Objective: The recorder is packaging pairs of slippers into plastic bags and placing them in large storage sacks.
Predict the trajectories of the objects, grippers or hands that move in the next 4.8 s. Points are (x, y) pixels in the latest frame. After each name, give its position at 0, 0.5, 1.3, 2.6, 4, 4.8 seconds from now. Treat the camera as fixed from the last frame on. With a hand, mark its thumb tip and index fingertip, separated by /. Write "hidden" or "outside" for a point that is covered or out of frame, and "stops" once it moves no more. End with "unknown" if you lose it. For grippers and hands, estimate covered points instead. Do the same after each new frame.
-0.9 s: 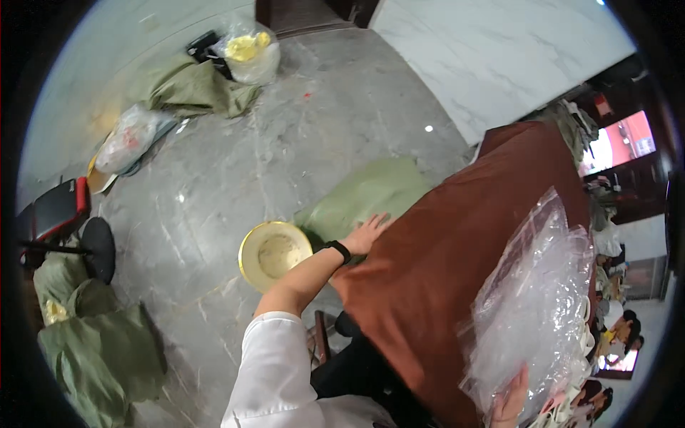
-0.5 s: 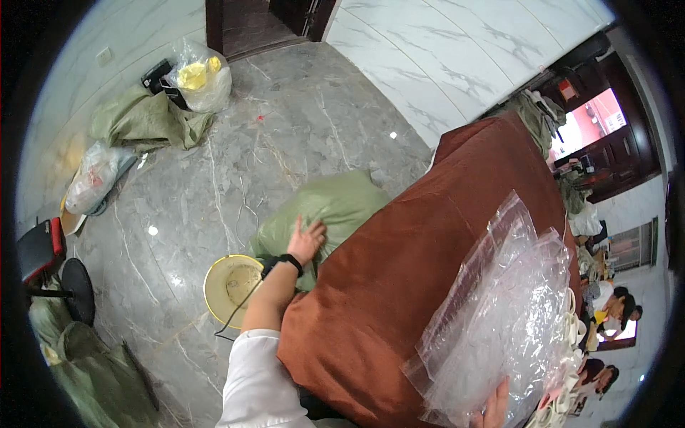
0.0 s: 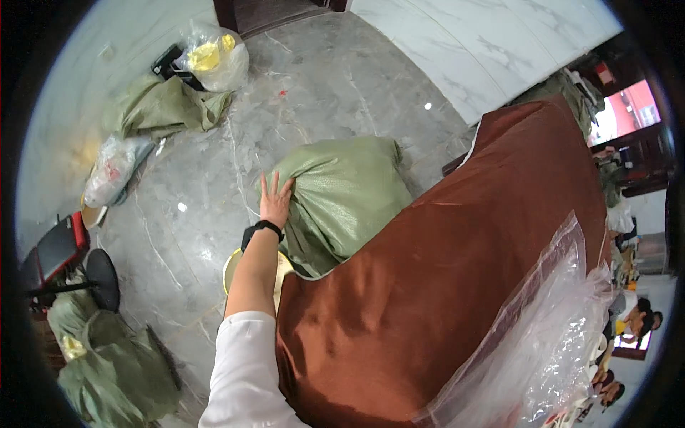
teal-handled scissors: hidden outside outside (508, 408) (517, 419) (517, 419)
left hand: (283, 202)/(286, 190) (280, 231)/(285, 214) (439, 330)/(429, 270) (401, 372)/(378, 332) (136, 388)/(148, 382) (144, 105)/(147, 111)
right hand: outside/(505, 406) outside/(489, 403) outside/(522, 426) (503, 416)/(518, 399) outside (115, 275)/(138, 261)

